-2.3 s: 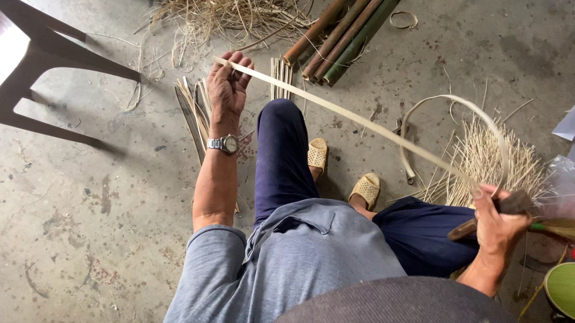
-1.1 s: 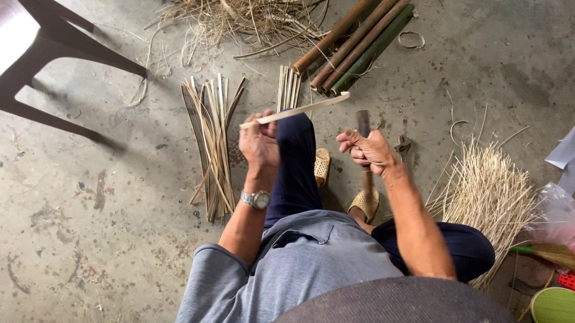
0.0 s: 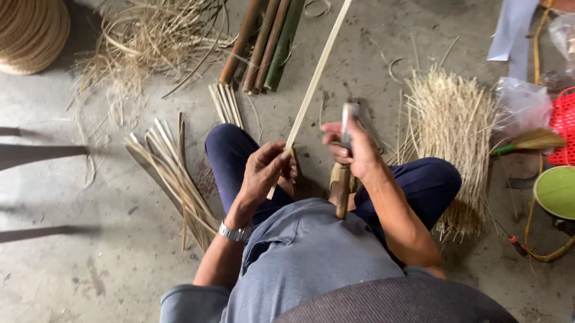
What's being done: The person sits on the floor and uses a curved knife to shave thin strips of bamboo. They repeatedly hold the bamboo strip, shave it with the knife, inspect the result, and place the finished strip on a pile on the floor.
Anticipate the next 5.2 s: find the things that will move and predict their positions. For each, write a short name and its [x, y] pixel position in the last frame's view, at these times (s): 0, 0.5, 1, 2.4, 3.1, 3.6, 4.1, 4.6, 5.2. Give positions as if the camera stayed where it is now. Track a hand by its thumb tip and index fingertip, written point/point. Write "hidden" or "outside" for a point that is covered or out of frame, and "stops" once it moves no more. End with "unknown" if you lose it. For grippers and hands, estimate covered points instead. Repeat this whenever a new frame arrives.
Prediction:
wooden-handled knife: [345, 160] [357, 165] [354, 181] [343, 220] [340, 224] [351, 215] [341, 225] [347, 220] [341, 221]
thin pale bamboo strip: [310, 94] [308, 103] [306, 101] [378, 154] [385, 156] [387, 159] [387, 163] [374, 173] [323, 190]
left hand: [286, 155]/[292, 151] [286, 150]/[293, 145] [286, 155]/[294, 149] [295, 208]/[297, 204] [281, 222]/[284, 218] [275, 218]/[282, 213] [296, 212]/[302, 218] [282, 223]/[289, 230] [307, 204]/[311, 210]
right hand: [354, 114]/[327, 127] [373, 131]/[356, 132] [341, 156]/[337, 151] [324, 202]/[312, 183] [324, 205]/[312, 185] [334, 196]/[322, 175] [325, 208]/[312, 190] [332, 200]/[323, 190] [325, 202]/[315, 205]

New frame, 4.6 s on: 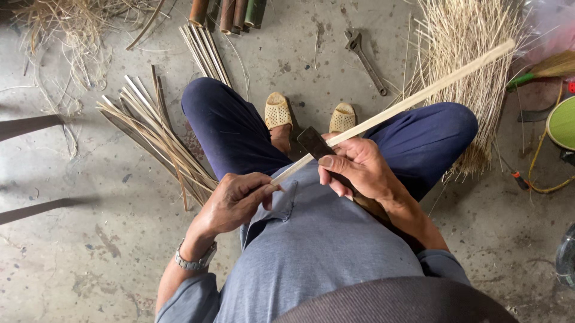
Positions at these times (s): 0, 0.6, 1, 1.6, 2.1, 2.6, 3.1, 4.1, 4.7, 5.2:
wooden-handled knife: [343, 177] [336, 179] [343, 177] [424, 149] [408, 136] [426, 129] [403, 130] [537, 123] outside [565, 120]
thin pale bamboo strip: [373, 121] [315, 145] [285, 174] [253, 185] [247, 169] [269, 155] [276, 148] [358, 92] [383, 96] [372, 103]
left hand: [272, 186]/[280, 191] [297, 163]/[303, 168] [280, 180]/[287, 183] [258, 186]/[266, 187] [275, 163]/[280, 143] [280, 156]/[280, 137] [293, 145]/[293, 122] [226, 107]/[237, 102] [213, 123]/[220, 116] [218, 124]/[226, 123]
right hand: [326, 156]/[316, 144] [317, 160]/[306, 163] [325, 158]/[322, 171] [413, 102]/[406, 102] [414, 104]/[395, 105] [415, 102]/[417, 92] [398, 106]/[391, 93] outside/[569, 85] outside unknown

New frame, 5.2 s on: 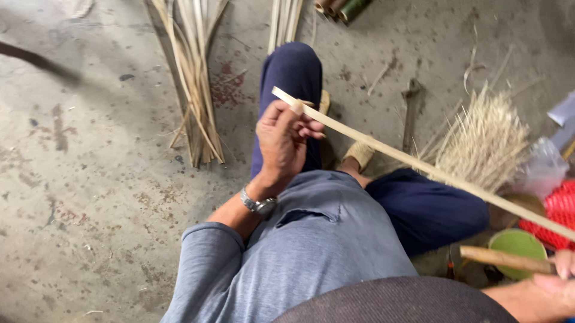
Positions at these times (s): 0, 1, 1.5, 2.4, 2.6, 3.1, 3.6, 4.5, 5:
wooden-handled knife: [528, 253] [496, 219] [438, 182] [387, 207] [410, 220] [409, 205] [408, 192] [489, 152] [397, 144]
thin pale bamboo strip: [427, 168] [369, 68] [166, 68] [179, 77] hidden hidden hidden hidden hidden
thicker pale bamboo strip: hidden hidden hidden hidden hidden [270, 72] [271, 68] [440, 47] [450, 137]
left hand: [293, 105]/[301, 108] [203, 75]/[208, 73] [161, 128]/[163, 122] [264, 104]/[264, 106] [274, 91]/[269, 88] [260, 97]/[255, 96] [260, 93]/[257, 93] [368, 59]/[377, 39] [426, 170]/[460, 127]

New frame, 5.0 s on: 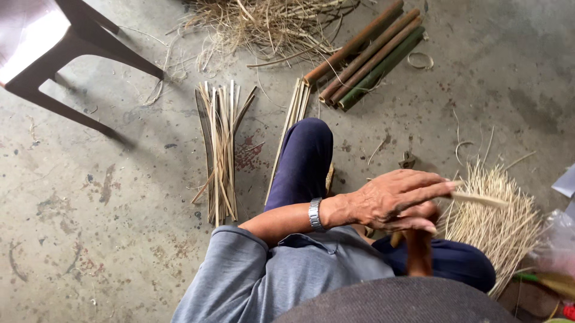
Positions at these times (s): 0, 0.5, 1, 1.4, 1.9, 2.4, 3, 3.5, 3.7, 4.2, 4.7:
wooden-handled knife: [402, 211] [398, 231] [416, 252] [414, 248] [443, 252] [481, 282] [401, 231] [408, 238] [412, 248] [413, 258] [400, 257]
thicker pale bamboo strip: [436, 193] [377, 180] [376, 194] [381, 200] [373, 163] [411, 200] [415, 217] [381, 201] [378, 201] [389, 210] [389, 216]
left hand: [422, 223]/[441, 184] [387, 183]/[395, 176] [380, 197]/[391, 192] [379, 201]/[393, 196] [358, 157]/[364, 151] [326, 128]/[332, 127] [415, 236]/[438, 215] [383, 208]/[396, 193] [378, 209]/[391, 195] [383, 213]/[394, 203] [382, 215]/[397, 206]
right hand: [403, 199]/[407, 192] [394, 211]/[396, 204] [422, 231]/[416, 213] [414, 229]/[413, 206] [442, 232]/[444, 220] [508, 273]/[506, 255] [402, 214]/[402, 212] [413, 218]/[409, 206] [419, 228]/[408, 217] [408, 236]/[408, 216] [394, 237]/[398, 230]

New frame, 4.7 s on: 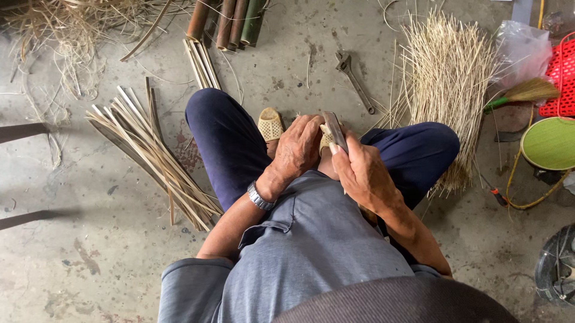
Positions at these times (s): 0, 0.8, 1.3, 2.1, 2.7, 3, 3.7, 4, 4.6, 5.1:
right hand: [334, 149]/[335, 139] [328, 155]/[334, 153] [329, 156]/[336, 155] [333, 144]/[337, 126] [337, 147]/[339, 149] [338, 150]/[344, 150] [336, 150]/[336, 136] [335, 150]/[337, 137] [332, 146]/[340, 129] [331, 144]/[336, 124]

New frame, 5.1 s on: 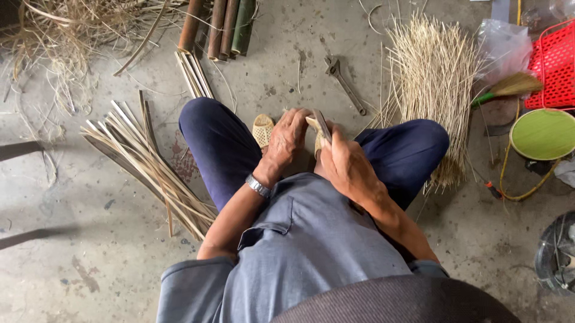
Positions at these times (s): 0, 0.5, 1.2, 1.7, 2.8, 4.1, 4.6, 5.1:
wooden-handled knife: [338, 159] [338, 150] [338, 148] [352, 149] [346, 146] [341, 136] [326, 135] [327, 130]
thicker pale bamboo strip: [311, 122] [310, 112] [308, 109] [315, 106] [311, 103] [314, 99] [309, 86] [316, 78]
left hand: [305, 126]/[310, 113] [307, 118]/[310, 104] [307, 109]/[307, 95] [309, 109]/[310, 99] [313, 106]/[314, 96] [313, 108]/[309, 80] [320, 92]/[289, 72] [329, 87]/[315, 89]
right hand: [324, 145]/[327, 125] [323, 136]/[327, 116] [324, 129]/[328, 109] [337, 132]/[343, 106] [333, 125]/[340, 103] [327, 115]/[326, 95] [317, 112]/[309, 93] [322, 103]/[316, 91]

